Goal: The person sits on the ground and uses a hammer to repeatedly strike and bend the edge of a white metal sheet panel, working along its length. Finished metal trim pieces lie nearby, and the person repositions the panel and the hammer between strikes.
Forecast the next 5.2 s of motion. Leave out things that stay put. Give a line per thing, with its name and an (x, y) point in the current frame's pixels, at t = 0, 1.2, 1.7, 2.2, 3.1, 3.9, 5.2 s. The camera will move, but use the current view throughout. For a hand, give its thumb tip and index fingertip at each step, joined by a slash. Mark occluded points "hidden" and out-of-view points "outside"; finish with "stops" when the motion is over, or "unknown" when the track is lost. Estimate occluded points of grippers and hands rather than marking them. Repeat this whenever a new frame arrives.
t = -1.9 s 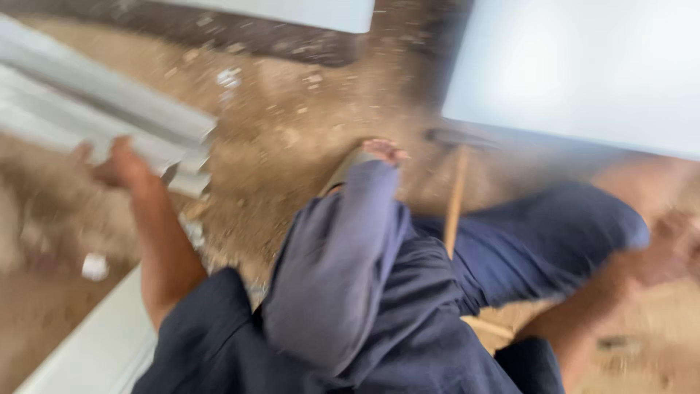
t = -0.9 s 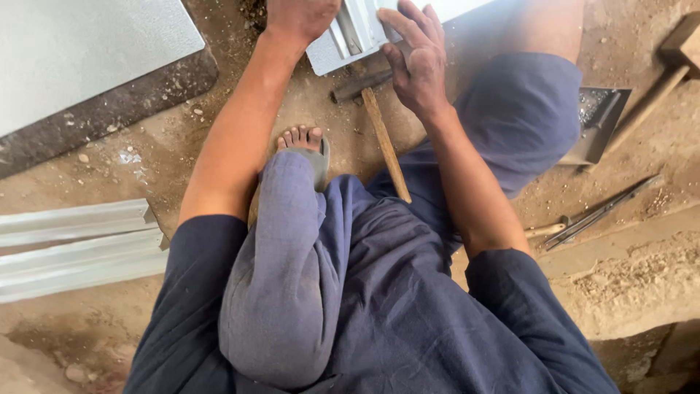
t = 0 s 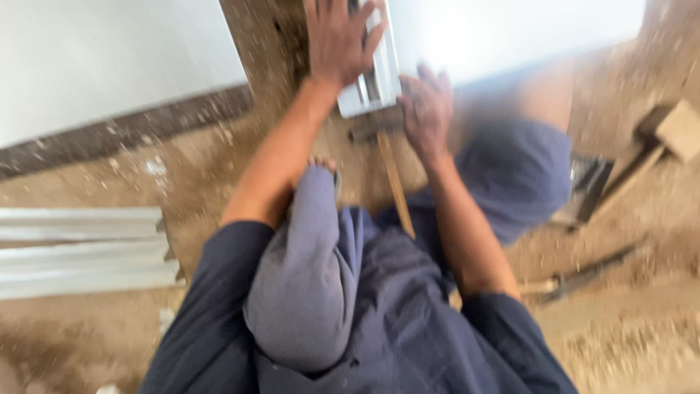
flat white metal sheet panel: (487, 44) (487, 44) (487, 44) (487, 44) (487, 44) (487, 44) (390, 86)
folded metal trim strip: (370, 53) outside outside (381, 64) (365, 15) (371, 31) (392, 86)
left hand: (388, 20)/(379, 2) (386, 14)/(384, 5) (391, 10)/(387, 2) (396, 53)/(379, 11) (384, 99)/(389, 81) (387, 95)/(391, 85) (385, 108)/(395, 86)
right hand: (400, 95)/(401, 76) (399, 90)/(401, 69) (401, 89)/(403, 68) (403, 95)/(405, 74) (566, 169)/(571, 165) (614, 190)/(598, 199) (399, 92)/(397, 88)

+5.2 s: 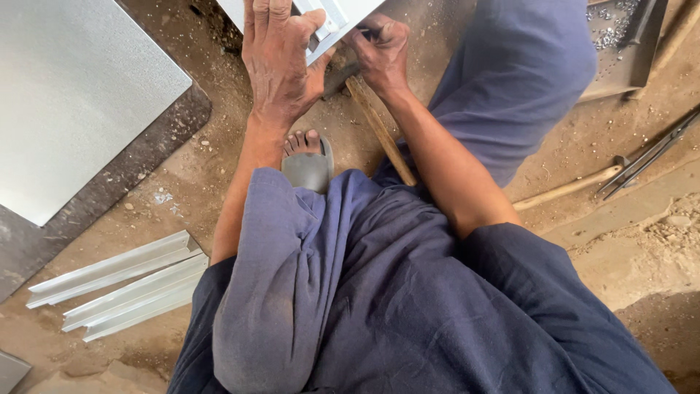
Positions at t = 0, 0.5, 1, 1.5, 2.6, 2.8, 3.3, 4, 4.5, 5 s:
metal hammer with wooden handle: (372, 118) (372, 118) (380, 110) (406, 64) (386, 63) (415, 73) (409, 57) (515, 92) (438, 71) (373, 61)
flat white metal sheet panel: (323, 16) (331, 11) outside outside outside outside outside outside outside outside
folded metal trim strip: (317, 16) (317, 16) outside outside outside (326, 17) (321, 10) (328, 7) (322, 0) outside
left hand: (325, 46)/(317, 16) (325, 43)/(319, 24) (328, 40)/(309, 16) (334, 32)/(313, 12) (325, 49)/(305, 29) (328, 43)/(320, 8) (329, 44)/(319, 18) stops
right hand: (338, 17)/(335, 13) outside (385, 136)/(387, 118) (414, 87)/(417, 104) (408, 104)/(413, 116) (416, 107)/(420, 116) (416, 93)/(419, 118) (434, 112)/(433, 123) (424, 102)/(423, 118) (402, 107)/(405, 125)

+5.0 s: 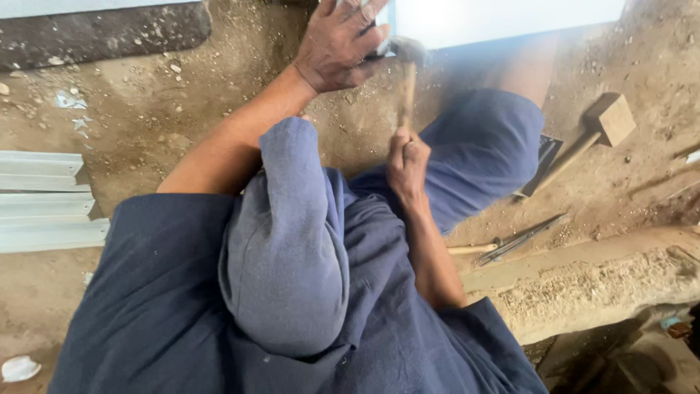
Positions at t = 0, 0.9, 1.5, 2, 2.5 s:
metal hammer with wooden handle: (407, 93) (420, 142) (385, 135) stops
flat white metal sheet panel: (487, 20) (447, 26) stops
left hand: (369, 60)/(378, 34) (385, 65)/(384, 23) unknown
right hand: (415, 140)/(403, 155) (400, 166)/(403, 188) (538, 151)/(533, 149) (487, 152)/(508, 140) (503, 143)/(505, 152)

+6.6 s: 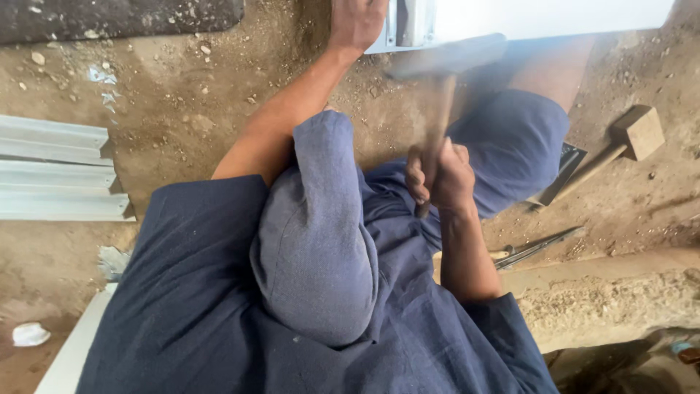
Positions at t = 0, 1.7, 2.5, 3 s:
metal hammer with wooden handle: (440, 115) (401, 128) stops
right hand: (441, 129)/(418, 154) (413, 151)/(421, 142) (522, 129)/(515, 134) (543, 131)/(537, 138)

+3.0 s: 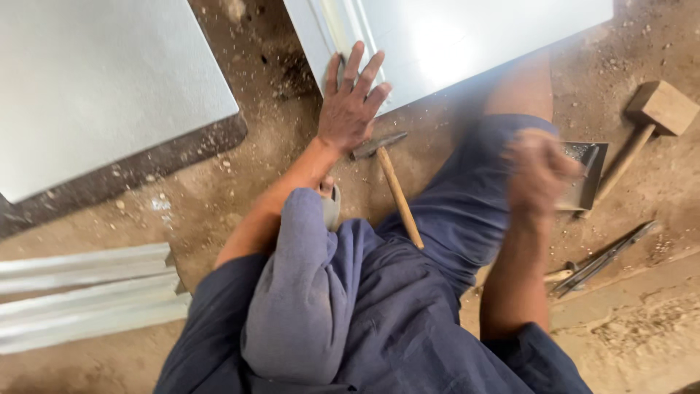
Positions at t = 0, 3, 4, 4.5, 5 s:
metal hammer with wooden handle: (395, 186) (400, 76) (459, 45) (429, 112) (413, 187)
flat white metal sheet panel: (454, 44) (454, 44) (454, 44) (454, 44) (394, 93)
folded metal trim strip: (345, 38) (345, 38) (345, 38) (345, 38) (355, 84)
right hand: (526, 144)/(521, 152) (411, 122)/(412, 132) (472, 119)/(458, 109) (430, 158)/(433, 178) (511, 179)/(515, 175)

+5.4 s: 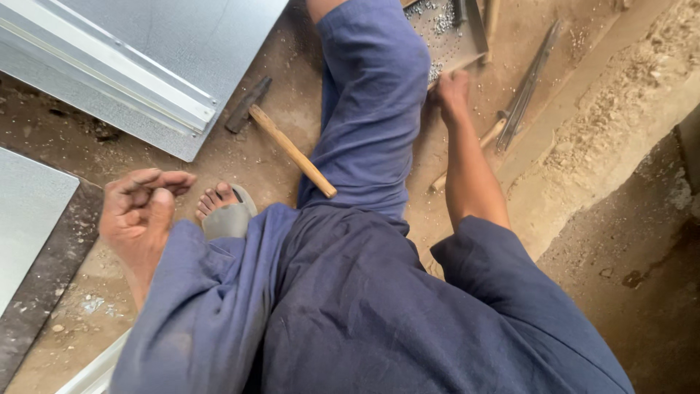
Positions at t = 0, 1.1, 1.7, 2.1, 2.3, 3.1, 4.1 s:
metal hammer with wooden handle: (282, 142) (282, 142) (282, 142) (282, 142) (282, 142) (302, 131) outside
flat white metal sheet panel: (164, 55) (164, 55) (164, 55) outside outside outside outside
folded metal trim strip: (109, 68) (109, 68) (109, 68) (39, 22) outside (69, 38) (109, 47)
small metal tray of rivets: (451, 33) (458, 14) (442, 15) stops
left hand: (166, 186)/(157, 173) (274, 251)/(275, 209) (197, 104)/(197, 82) (181, 100)/(183, 90) (7, 68)/outside (195, 110)/(206, 108) (224, 119)/(221, 109)
right hand: (442, 61)/(438, 72) (441, 32)/(440, 28) (298, 89)/(295, 78) (215, 115)/(211, 106) (15, 11)/outside (329, 160)/(324, 149) (133, 12)/(174, 36)

